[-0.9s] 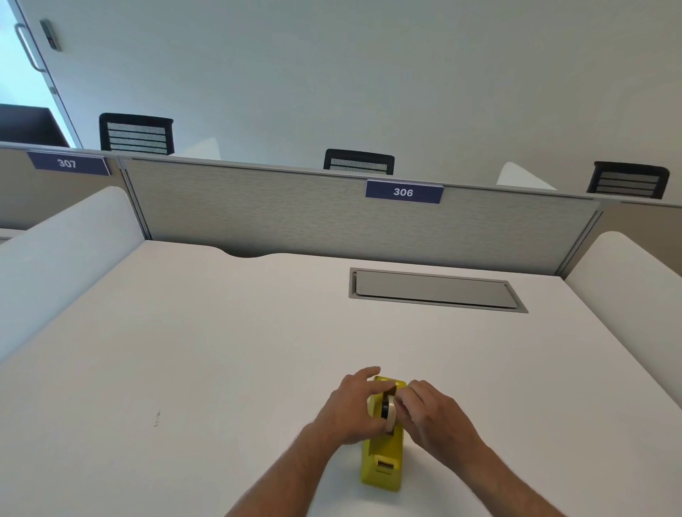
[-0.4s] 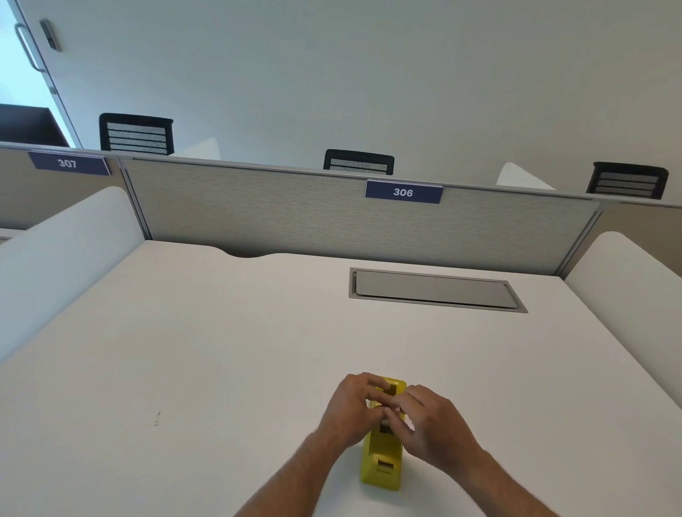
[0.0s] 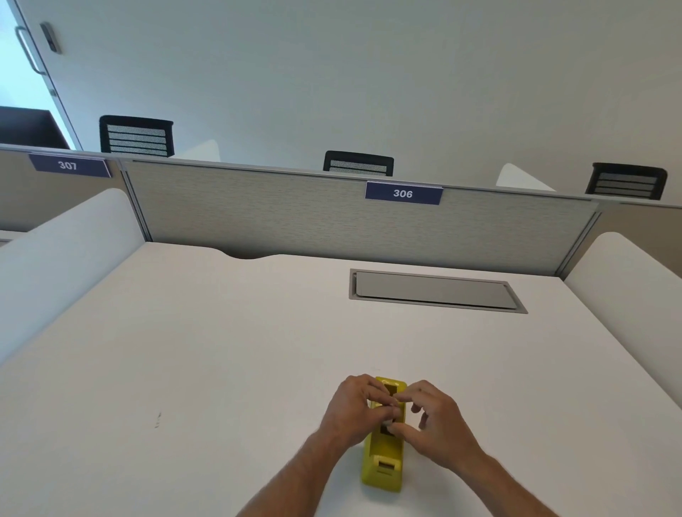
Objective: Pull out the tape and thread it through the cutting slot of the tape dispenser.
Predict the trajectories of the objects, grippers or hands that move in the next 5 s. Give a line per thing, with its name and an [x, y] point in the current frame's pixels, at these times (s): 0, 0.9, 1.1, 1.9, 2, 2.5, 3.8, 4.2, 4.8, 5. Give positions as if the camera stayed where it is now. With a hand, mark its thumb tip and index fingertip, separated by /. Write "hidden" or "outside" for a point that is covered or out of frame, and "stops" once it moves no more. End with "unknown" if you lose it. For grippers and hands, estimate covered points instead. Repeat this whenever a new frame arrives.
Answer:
left hand: [400, 411]/[399, 401] [410, 405]/[401, 401] [411, 400]/[404, 404] [383, 437]/[383, 376] [379, 451]/[381, 374] stops
right hand: [390, 428]/[391, 403] [386, 407]/[383, 401] [390, 401]/[381, 396] [389, 415]/[387, 412] [387, 417]/[386, 416] [386, 424]/[387, 426] [387, 470]/[387, 456] [388, 473]/[388, 463] [390, 478]/[392, 470] [393, 481]/[393, 475]

